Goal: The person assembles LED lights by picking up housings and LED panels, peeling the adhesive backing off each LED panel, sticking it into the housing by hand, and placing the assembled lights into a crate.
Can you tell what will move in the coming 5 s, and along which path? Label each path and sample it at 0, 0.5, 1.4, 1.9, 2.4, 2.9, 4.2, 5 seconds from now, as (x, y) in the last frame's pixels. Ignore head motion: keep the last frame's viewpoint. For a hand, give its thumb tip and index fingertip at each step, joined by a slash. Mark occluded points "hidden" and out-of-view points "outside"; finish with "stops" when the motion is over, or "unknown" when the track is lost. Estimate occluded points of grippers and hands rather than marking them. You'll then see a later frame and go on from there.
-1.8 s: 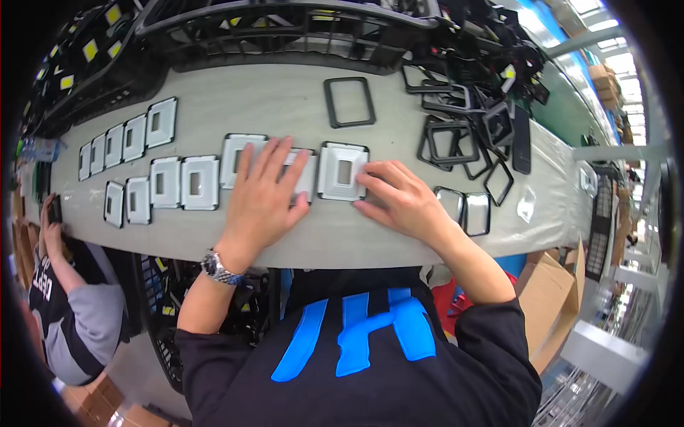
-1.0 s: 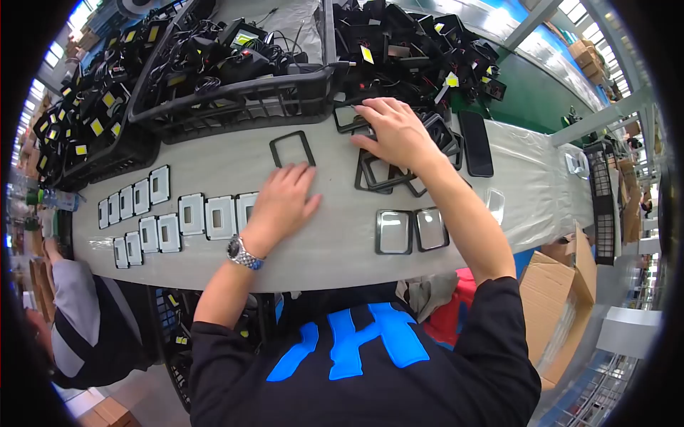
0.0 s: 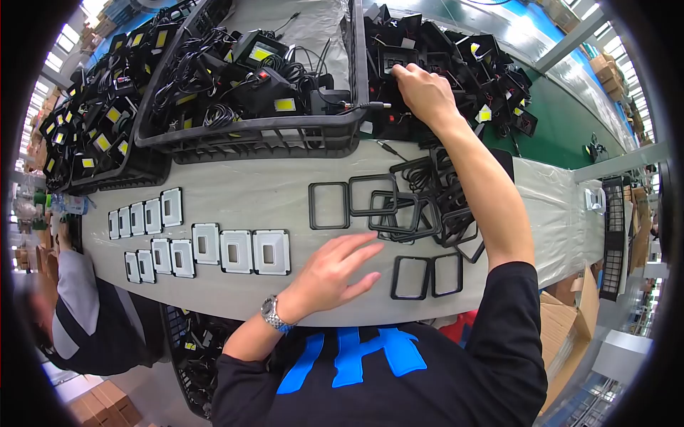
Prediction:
black lamp housing: hidden hidden (481, 29) (392, 191) (397, 215) (392, 238) (396, 221) (397, 214)
yellow LED panel: hidden hidden hidden hidden (417, 258) (436, 239) (392, 222) (397, 209)
left hand: (374, 276)/(381, 246) (380, 286)/(386, 256) (371, 269)/(376, 240) (391, 210)/(382, 156) (367, 214)/(377, 180) (371, 245)/(377, 208) (387, 234)/(382, 190) (387, 214)/(385, 183)
right hand: (405, 81)/(399, 75) (398, 82)/(397, 42) (463, 47)/(477, 13) (402, 207)/(391, 157) (423, 295)/(447, 223) (450, 244)/(457, 226) (404, 218)/(402, 211) (412, 210)/(409, 197)

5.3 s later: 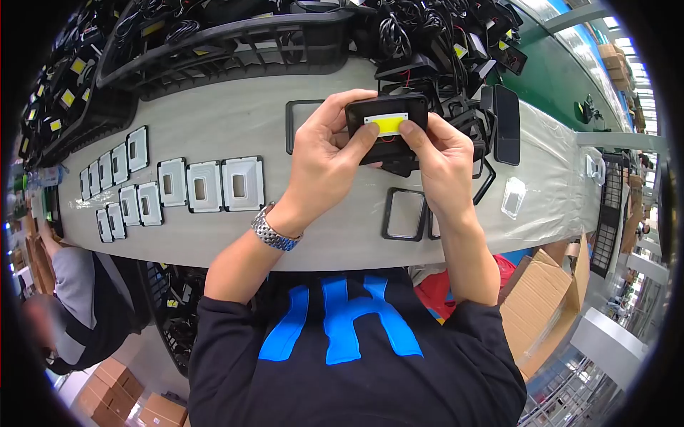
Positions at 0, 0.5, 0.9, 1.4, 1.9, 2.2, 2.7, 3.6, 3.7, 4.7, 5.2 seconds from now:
black lamp housing: (387, 128) (387, 124) (383, 120) (398, 123) (400, 117) (362, 140) (286, 196) (379, 159) (381, 159) (343, 157) (372, 174)
yellow LED panel: (386, 125) (385, 121) (382, 117) (398, 120) (398, 114) (363, 138) (368, 143) (377, 154) (379, 154) (343, 152) hidden
black lamp housing: hidden hidden hidden hidden hidden (412, 69) (475, 40) (388, 87) (404, 95) (374, 81) (363, 94)
yellow LED panel: hidden hidden hidden hidden hidden hidden (463, 108) (424, 138) (428, 145) (394, 94) (388, 98)
left hand: (374, 127)/(374, 92) (380, 126)/(370, 89) (380, 119)/(370, 85) (401, 117)/(388, 89) (402, 109)/(389, 87) (361, 136)/(359, 110) (294, 225)/(255, 134) (361, 99)/(382, 85) (374, 103)/(394, 89) (284, 122)/(329, 83) (391, 158)/(369, 93)
right hand: (405, 124)/(398, 115) (403, 121)/(397, 107) (408, 117)/(397, 104) (419, 122)/(413, 107) (417, 116)/(409, 105) (443, 83)/(453, 63) (480, 12)/(467, 10) (439, 150)/(424, 111) (441, 176)/(421, 149) (413, 93)/(388, 88) (410, 99)/(382, 83)

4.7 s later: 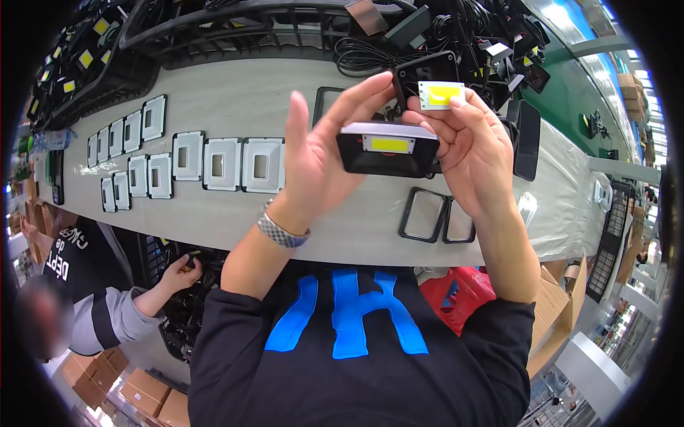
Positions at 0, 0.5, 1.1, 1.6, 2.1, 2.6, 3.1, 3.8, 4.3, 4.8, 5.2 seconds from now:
black lamp housing: (388, 149) (409, 171) hidden hidden hidden hidden (384, 154) (367, 151) (367, 159) (363, 163) (369, 163)
black lamp housing: (425, 80) (415, 91) (419, 87) (430, 75) (415, 78) (424, 98) (405, 77) (396, 73) (400, 84) (401, 92) (404, 91)
yellow LED panel: (441, 96) (438, 99) (474, 97) (442, 93) (416, 99) (438, 105) (409, 88) (445, 94) (424, 97) (420, 93) (412, 96)
left hand: (337, 105)/(380, 74) (431, 157)/(416, 91) (436, 149)/(395, 81) (422, 130)/(387, 43) (433, 136)/(376, 38) (436, 152)/(404, 63) (397, 96)/(382, 32) (391, 56)/(383, 41) (383, 79)/(379, 52) (386, 76)/(386, 52) (378, 82)/(387, 56)
right hand: (460, 98)/(436, 89) (460, 103)/(433, 83) (495, 103)/(465, 77) (458, 94)/(439, 76) (432, 98)/(411, 83) (452, 109)/(443, 98) (424, 95)/(423, 72) (456, 104)/(466, 73) (434, 104)/(441, 78) (432, 100)/(437, 76) (427, 99)/(429, 75)

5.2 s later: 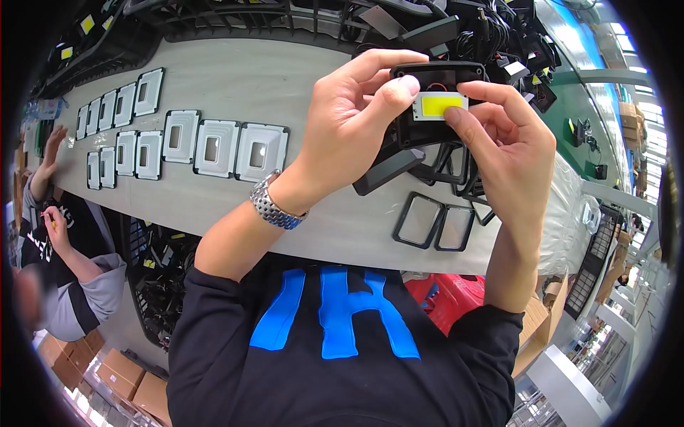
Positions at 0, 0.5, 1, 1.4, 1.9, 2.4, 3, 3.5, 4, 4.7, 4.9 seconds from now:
black lamp housing: (388, 171) (384, 167) (397, 166) (445, 162) hidden outside outside outside hidden hidden hidden
black lamp housing: (436, 101) (434, 100) (433, 92) (509, 92) hidden hidden hidden outside hidden hidden hidden
yellow LED panel: (439, 106) (433, 100) (433, 91) (508, 91) hidden hidden hidden hidden hidden hidden hidden
black lamp housing: hidden hidden hidden hidden hidden hidden (493, 22) (495, 34) outside (468, 77) (468, 90)
yellow LED panel: hidden hidden hidden hidden hidden hidden (488, 53) (486, 74) (484, 52) (480, 90) (506, 83)
left hand: (412, 86)/(423, 60) (423, 101)/(420, 59) (424, 100)/(426, 58) (495, 86)/(509, 48) unknown
right hand: (455, 112)/(460, 88) (446, 107)/(459, 86) (453, 91)/(446, 85) (535, 119)/(523, 90) (524, 98)/(605, 90) unknown

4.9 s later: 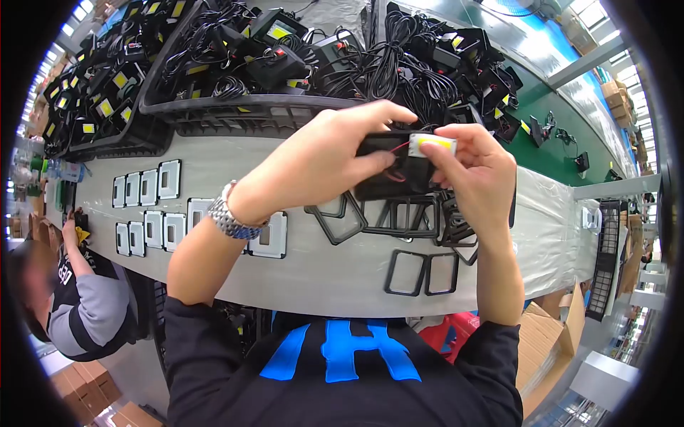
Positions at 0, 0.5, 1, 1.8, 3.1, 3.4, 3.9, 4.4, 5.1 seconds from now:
black lamp housing: (395, 165) (416, 164) (415, 170) (423, 167) (422, 183) (413, 182) (418, 188) (419, 185) (412, 185)
yellow LED panel: (432, 145) (455, 170) (427, 170) (450, 166) (435, 190) (422, 186) (427, 190) (419, 185) (412, 181)
left hand: (387, 164)/(404, 129) (407, 164)/(396, 123) (402, 199)/(390, 117) (414, 204)/(395, 115) (388, 169)/(410, 131) (387, 179)/(404, 139) (389, 199)/(412, 140) (402, 202)/(415, 145) (402, 190)/(411, 145)
right hand: (425, 148)/(433, 135) (454, 169)/(459, 151) (434, 174)/(439, 152) (461, 169)/(462, 146) (442, 202)/(447, 172) (429, 195)/(436, 170) (433, 201)/(438, 174) (427, 188)/(436, 168) (417, 186)/(430, 165)

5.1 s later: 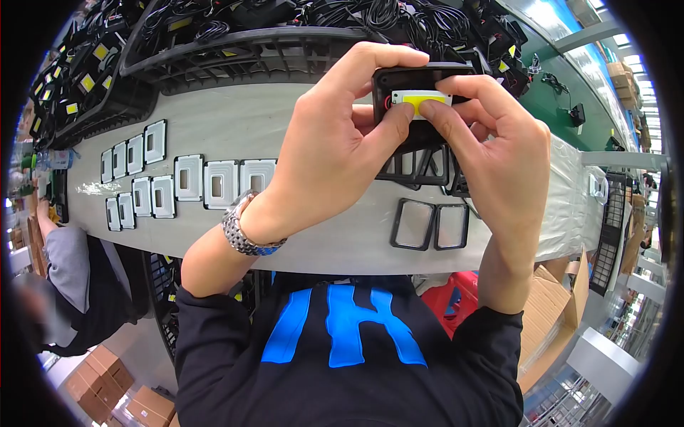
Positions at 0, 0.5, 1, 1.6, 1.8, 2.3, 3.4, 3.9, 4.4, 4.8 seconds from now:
black lamp housing: (422, 107) (426, 92) (413, 83) outside outside hidden hidden hidden hidden hidden
yellow LED panel: (421, 104) (426, 87) (412, 79) hidden hidden hidden hidden hidden hidden hidden
black lamp housing: hidden hidden hidden hidden hidden outside (391, 8) outside outside outside
left hand: (411, 109)/(419, 56) (419, 94)/(412, 38) (410, 85)/(411, 41) unknown
right hand: (429, 108)/(442, 85) (447, 95)/(439, 84) (435, 85)/(420, 72) (431, 75)/(444, 45) outside outside (395, 7)/outside outside outside (419, 1)/outside

